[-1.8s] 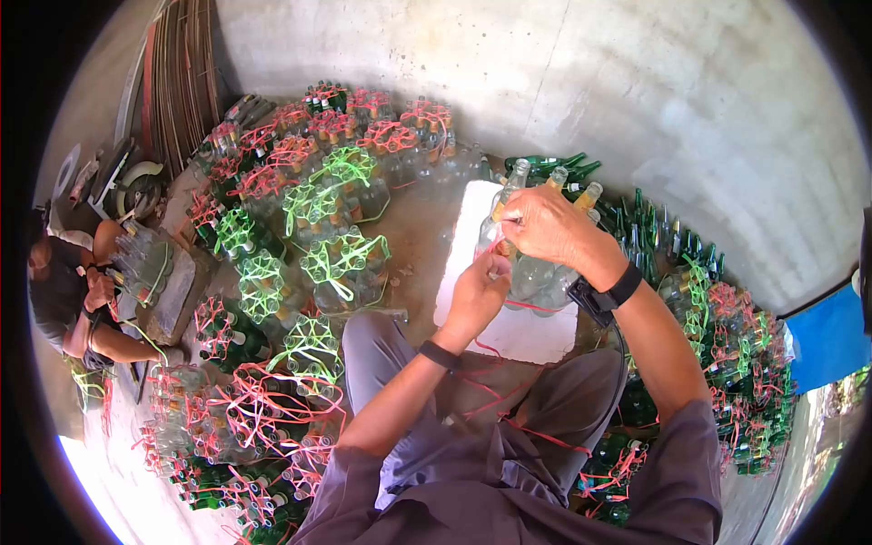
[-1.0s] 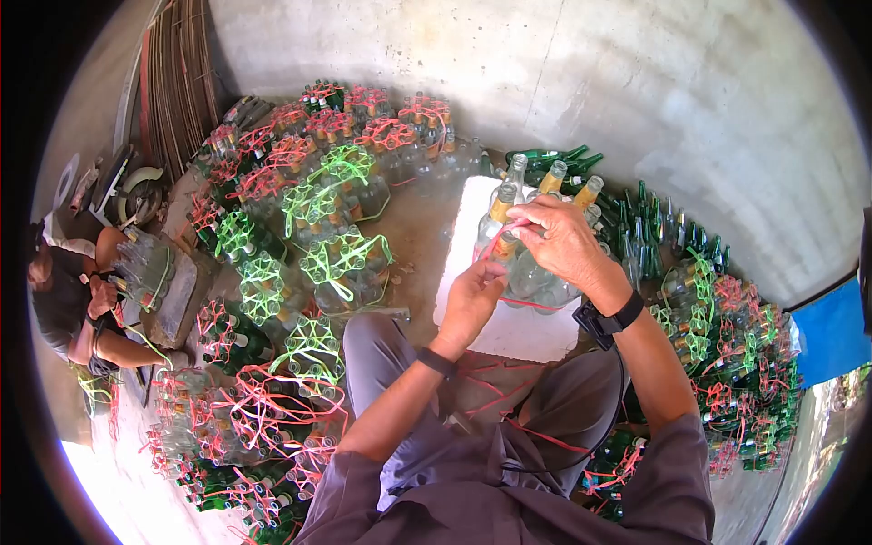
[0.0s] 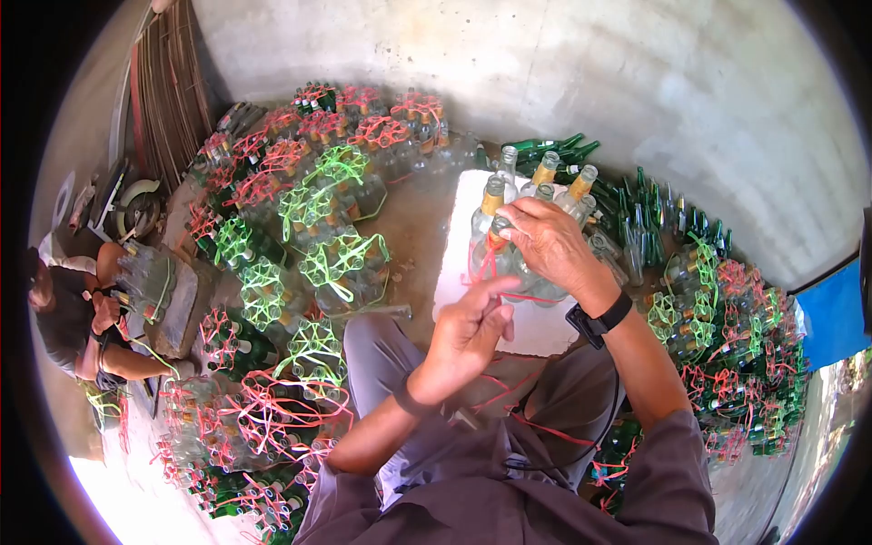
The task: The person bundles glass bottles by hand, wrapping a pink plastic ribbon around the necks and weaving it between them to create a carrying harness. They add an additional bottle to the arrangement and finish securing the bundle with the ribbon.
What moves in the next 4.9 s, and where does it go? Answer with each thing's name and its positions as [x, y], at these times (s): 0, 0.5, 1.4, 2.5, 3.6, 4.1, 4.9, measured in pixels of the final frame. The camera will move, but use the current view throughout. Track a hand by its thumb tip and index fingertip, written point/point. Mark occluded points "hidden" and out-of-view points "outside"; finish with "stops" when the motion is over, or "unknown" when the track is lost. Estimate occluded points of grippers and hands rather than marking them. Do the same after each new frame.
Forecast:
pink plastic ribbon: [488, 259] [498, 250] [510, 302] [524, 203] [531, 257] [515, 246] [514, 247]
left hand: [508, 307]/[521, 300] [536, 287]/[562, 274] [499, 324]/[511, 302] [350, 178]/[358, 196] [454, 209]/[456, 224] [501, 319]/[511, 333] [510, 255]/[487, 195]
right hand: [510, 236]/[505, 212] [507, 237]/[504, 213] [523, 287]/[526, 276] [620, 257]/[602, 260] [608, 256]/[595, 266] [540, 284]/[525, 293] [514, 267]/[502, 274]

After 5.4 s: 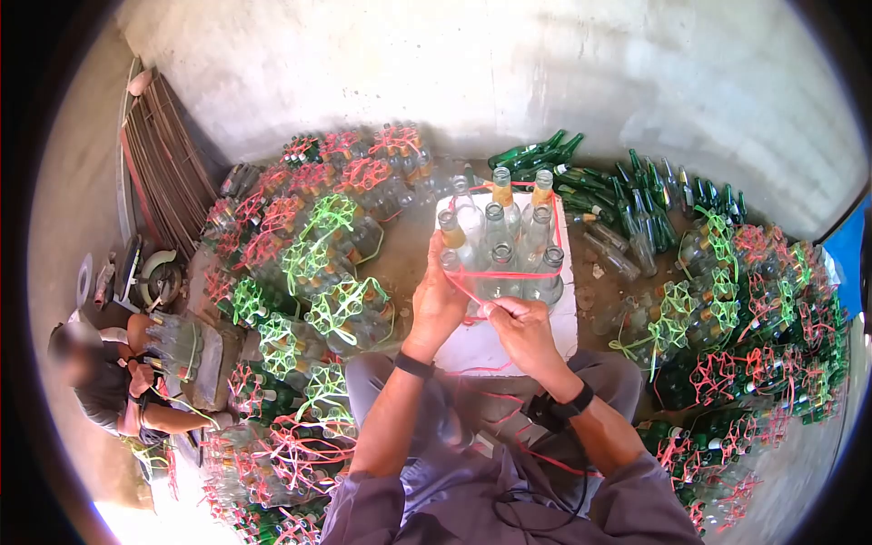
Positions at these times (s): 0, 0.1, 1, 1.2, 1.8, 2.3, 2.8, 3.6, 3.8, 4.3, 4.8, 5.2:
bundle of clear glass bottles: [500, 249] [501, 250] [501, 250] [501, 250] [481, 251] [491, 251] [483, 253] [491, 251] [485, 250] [491, 250] stops
left hand: [470, 284]/[433, 235] [469, 285]/[434, 236] [465, 290]/[483, 299] [463, 289]/[478, 304] [469, 298]/[480, 301] [473, 298]/[480, 302] [472, 297]/[475, 304] [470, 299]/[482, 304] [468, 297]/[478, 303] stops
right hand: [489, 307]/[482, 313] [486, 310]/[479, 315] [492, 313]/[484, 320] [497, 325]/[494, 329] [440, 230]/[461, 235] [448, 231]/[463, 234] [432, 233]/[456, 235] [479, 223]/[497, 215] [462, 223]/[487, 231] [468, 225]/[498, 225] [523, 225]/[544, 219] [532, 226]/[540, 217]

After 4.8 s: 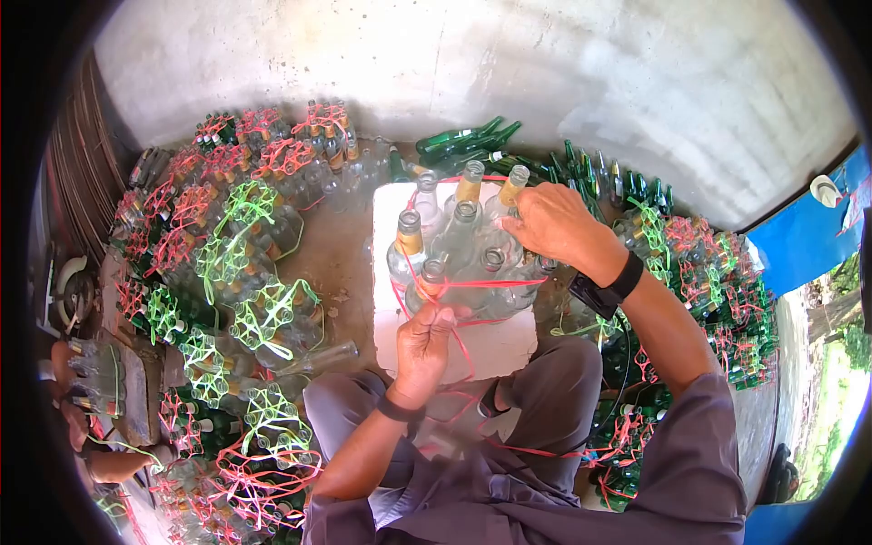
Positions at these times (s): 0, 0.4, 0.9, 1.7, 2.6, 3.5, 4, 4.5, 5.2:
clear glass bottle: hidden hidden hidden hidden hidden [572, 289] [598, 267] [670, 189] [539, 228]
right hand: [507, 227]/[528, 221] [515, 228]/[524, 219] [517, 232]/[525, 222] [532, 231]/[541, 230] [548, 182]/[548, 170] [564, 297]/[571, 300] [634, 266]/[642, 267] [777, 229]/[769, 226] [587, 198]/[604, 192]

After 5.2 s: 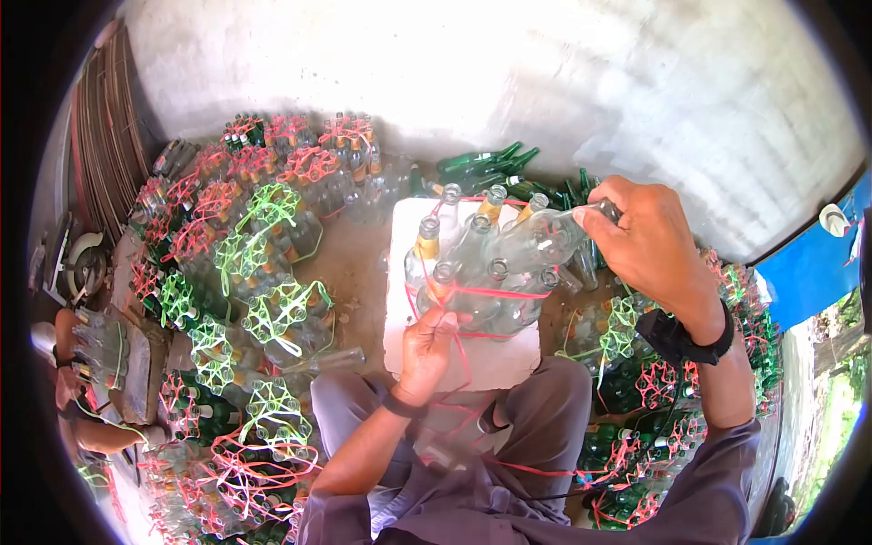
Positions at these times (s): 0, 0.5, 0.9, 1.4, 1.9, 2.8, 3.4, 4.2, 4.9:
clear glass bottle: [542, 238] [526, 233] [524, 229] [527, 228] [519, 232] [524, 229] [519, 233] [521, 233] hidden
right hand: [585, 213]/[602, 209] [564, 210]/[595, 198] [564, 206]/[588, 177] [556, 202]/[594, 174] [530, 203]/[559, 181] [548, 204]/[592, 181] [537, 212]/[575, 192] [521, 205]/[538, 181] [479, 242]/[493, 191]

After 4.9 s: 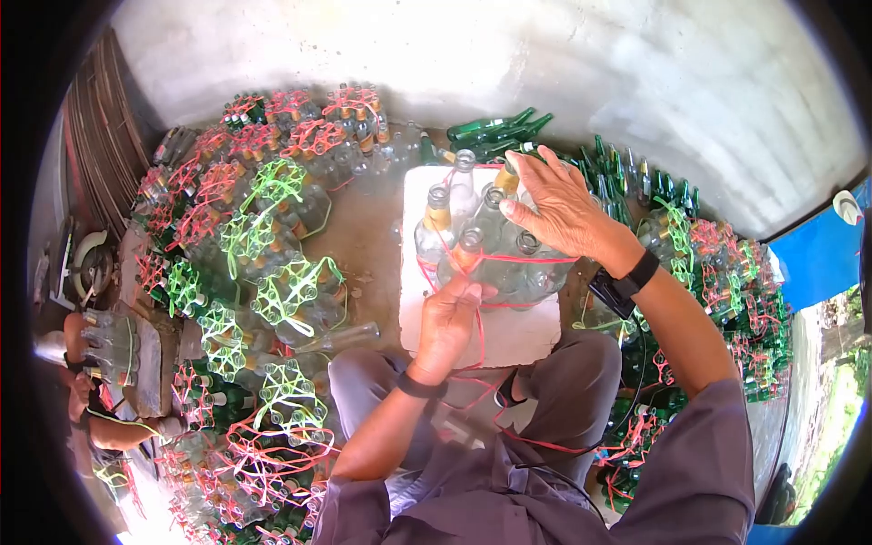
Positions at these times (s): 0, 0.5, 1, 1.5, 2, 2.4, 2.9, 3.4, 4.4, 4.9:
pink plastic ribbon: [482, 258] [484, 263] [489, 268] [491, 264] [513, 261] [521, 264] [524, 268] [549, 265] stops
left hand: [477, 286]/[488, 296] [487, 292]/[505, 301] [496, 311]/[509, 313] [478, 315]/[478, 312] [478, 254]/[496, 248] [488, 259]/[517, 239] [490, 252]/[516, 243] [539, 265]/[546, 245] [549, 265]/[554, 244] [561, 266]/[572, 237]
right hand: [502, 211]/[514, 156] [507, 205]/[517, 159] [491, 295]/[502, 290] [497, 280]/[498, 289] [538, 264]/[545, 266] [556, 237]/[556, 238] [550, 283]/[560, 285] [538, 271]/[532, 279] [526, 263]/[516, 281] [528, 265]/[516, 295]

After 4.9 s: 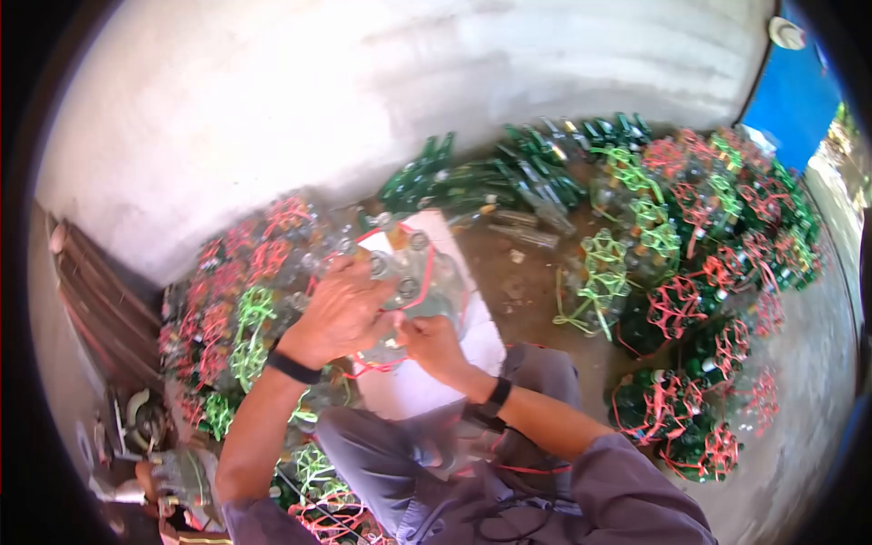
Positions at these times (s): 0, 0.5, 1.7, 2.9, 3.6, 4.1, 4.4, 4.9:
left hand: [393, 316]/[391, 287] [337, 309]/[345, 290] [323, 290]/[336, 278] [342, 289]/[349, 283] [377, 318]/[370, 294] [370, 318]/[366, 293] stops
right hand: [395, 318]/[406, 344] [407, 323]/[410, 347] [405, 330]/[410, 348] [413, 332]/[420, 352] [422, 330]/[434, 354] [435, 333]/[452, 355] [438, 346]/[450, 367] [436, 352]/[453, 372]

